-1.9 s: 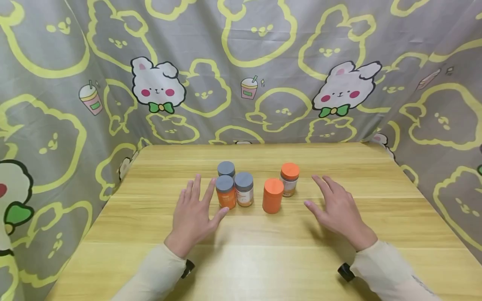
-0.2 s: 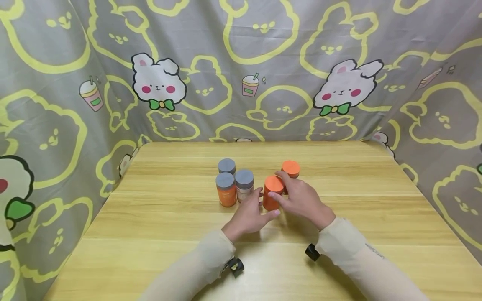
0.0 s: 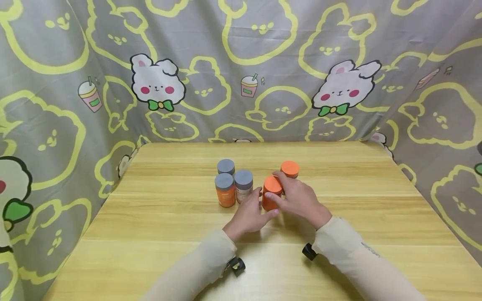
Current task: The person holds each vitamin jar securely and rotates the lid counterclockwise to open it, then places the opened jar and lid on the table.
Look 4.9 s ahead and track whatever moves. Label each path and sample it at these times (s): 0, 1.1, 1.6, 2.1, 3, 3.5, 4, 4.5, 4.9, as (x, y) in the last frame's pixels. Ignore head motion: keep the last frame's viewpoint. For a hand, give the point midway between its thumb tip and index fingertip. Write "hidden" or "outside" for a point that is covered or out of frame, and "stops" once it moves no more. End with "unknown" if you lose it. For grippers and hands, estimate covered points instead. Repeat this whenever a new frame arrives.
orange jar with orange lid: (272, 193) (272, 195) (273, 197) (273, 199) (271, 206) stops
left hand: (271, 200) (274, 200) (275, 200) (275, 203) (273, 213) stops
right hand: (271, 186) (270, 188) (272, 191) (271, 195) (272, 200) stops

